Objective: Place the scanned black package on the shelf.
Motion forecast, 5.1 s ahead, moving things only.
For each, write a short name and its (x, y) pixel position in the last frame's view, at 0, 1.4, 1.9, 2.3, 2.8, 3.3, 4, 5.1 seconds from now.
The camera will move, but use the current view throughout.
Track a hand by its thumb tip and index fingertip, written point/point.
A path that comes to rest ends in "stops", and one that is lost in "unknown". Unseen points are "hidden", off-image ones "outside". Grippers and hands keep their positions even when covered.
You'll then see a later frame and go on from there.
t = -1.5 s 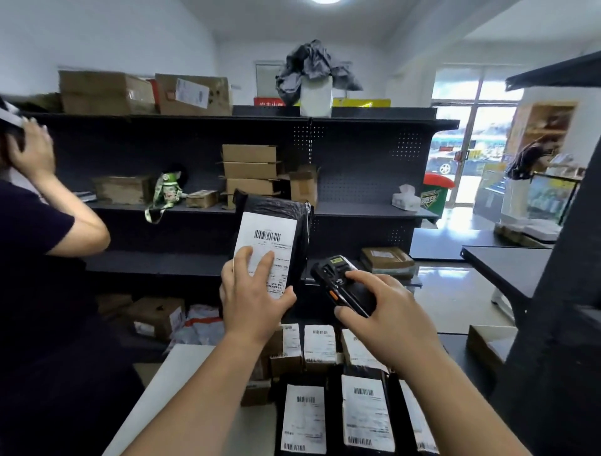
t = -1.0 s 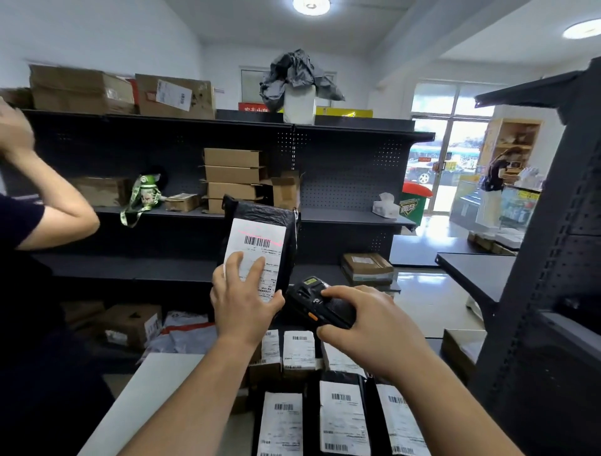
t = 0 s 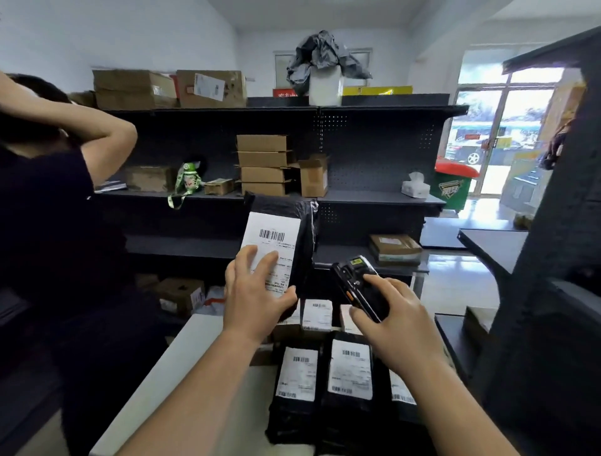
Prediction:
handheld barcode scanner: (362, 287) hidden hidden hidden outside outside outside outside
black package with white label: (276, 246) hidden hidden outside outside outside outside hidden

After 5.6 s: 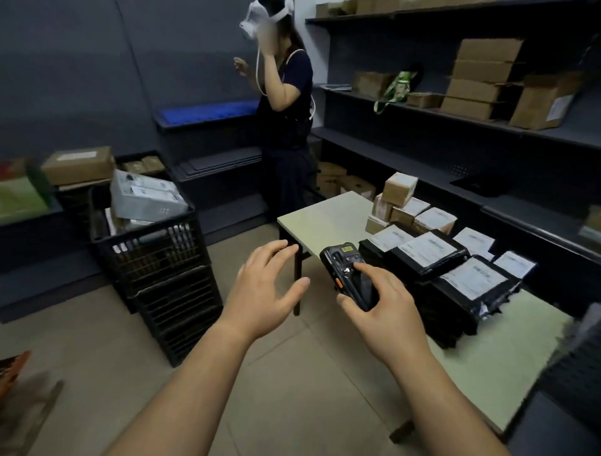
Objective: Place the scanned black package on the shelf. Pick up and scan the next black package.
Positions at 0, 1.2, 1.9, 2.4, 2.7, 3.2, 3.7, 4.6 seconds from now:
handheld barcode scanner: (349, 275) (425, 234) (422, 235) (425, 211) (433, 166) (439, 124) (437, 125) (469, 156)
black package with white label: (387, 244) (387, 244) (387, 242) (389, 219) (412, 158) (423, 112) (433, 119) (427, 134)
left hand: (305, 277)/(296, 245) (389, 231)/(390, 225) (396, 252)/(393, 239) (390, 228)/(391, 215) (411, 174)/(412, 156) (425, 132)/(421, 113) (434, 141)/(430, 120) (425, 155)/(425, 134)
right hand: (340, 297)/(351, 263) (416, 238)/(432, 231) (411, 240)/(428, 234) (413, 217)/(431, 208) (422, 173)/(442, 161) (425, 133)/(448, 116) (425, 135)/(444, 117) (449, 169)/(480, 147)

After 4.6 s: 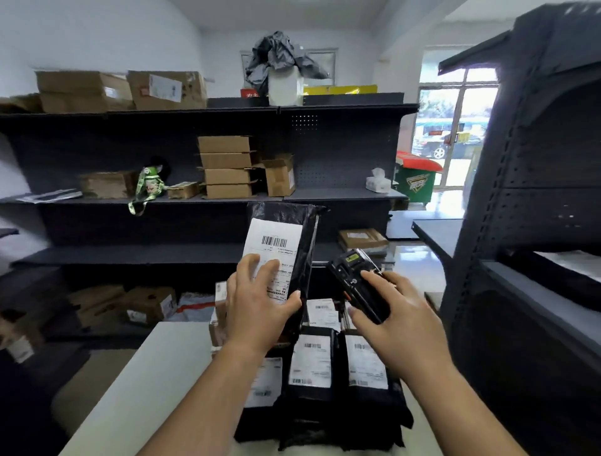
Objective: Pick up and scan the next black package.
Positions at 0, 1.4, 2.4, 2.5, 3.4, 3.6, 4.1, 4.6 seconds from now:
handheld barcode scanner: (360, 285) hidden outside outside outside outside outside outside
black package with white label: (279, 263) hidden outside outside outside outside outside outside

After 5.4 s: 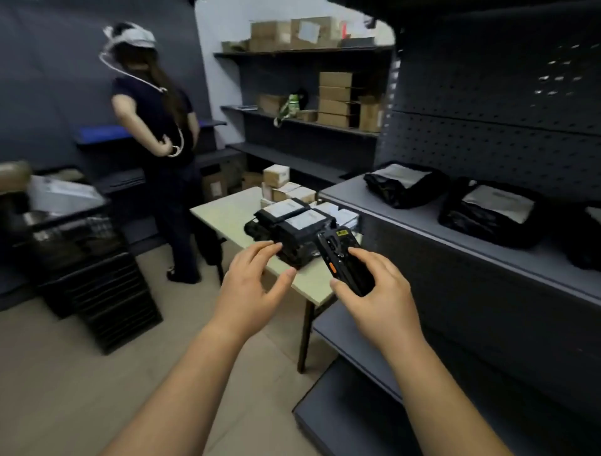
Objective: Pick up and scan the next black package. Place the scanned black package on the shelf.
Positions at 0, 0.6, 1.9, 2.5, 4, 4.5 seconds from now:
handheld barcode scanner: (345, 260) (202, 200) (273, 198) (268, 197) (267, 169) (262, 127)
black package with white label: (260, 227) (260, 227) (260, 227) (267, 223) (264, 178) (273, 133)
left hand: (292, 269)/(283, 245) (173, 202)/(171, 193) (255, 203)/(258, 202) (262, 218)/(265, 218) (258, 184)/(260, 174) (269, 146)/(269, 133)
right hand: (334, 279)/(346, 248) (196, 212)/(205, 194) (266, 201)/(278, 196) (259, 200)/(272, 197) (260, 173)/(272, 168) (256, 130)/(269, 122)

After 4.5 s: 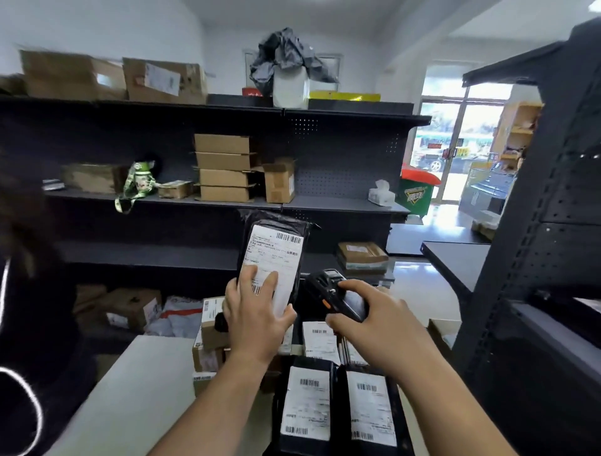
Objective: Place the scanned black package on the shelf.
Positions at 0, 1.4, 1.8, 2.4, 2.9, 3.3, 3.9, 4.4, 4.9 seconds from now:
handheld barcode scanner: (336, 297) (430, 348) outside hidden hidden hidden outside outside outside
black package with white label: (271, 271) (326, 314) outside hidden hidden hidden outside outside outside
left hand: (291, 308)/(276, 278) (344, 355)/(323, 313) outside unknown
right hand: (329, 312)/(337, 276) (417, 374)/(428, 322) outside unknown

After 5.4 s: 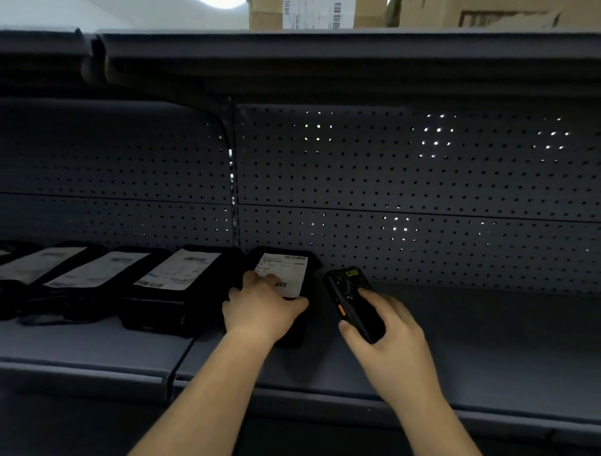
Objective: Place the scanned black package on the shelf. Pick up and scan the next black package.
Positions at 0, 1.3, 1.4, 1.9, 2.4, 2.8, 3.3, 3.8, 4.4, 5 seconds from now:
handheld barcode scanner: (354, 303) outside outside outside outside outside outside outside outside outside
black package with white label: (279, 291) outside hidden hidden hidden hidden hidden hidden hidden hidden
left hand: (303, 297)/(275, 275) outside outside unknown
right hand: (344, 326)/(358, 289) outside outside outside outside outside outside outside outside outside

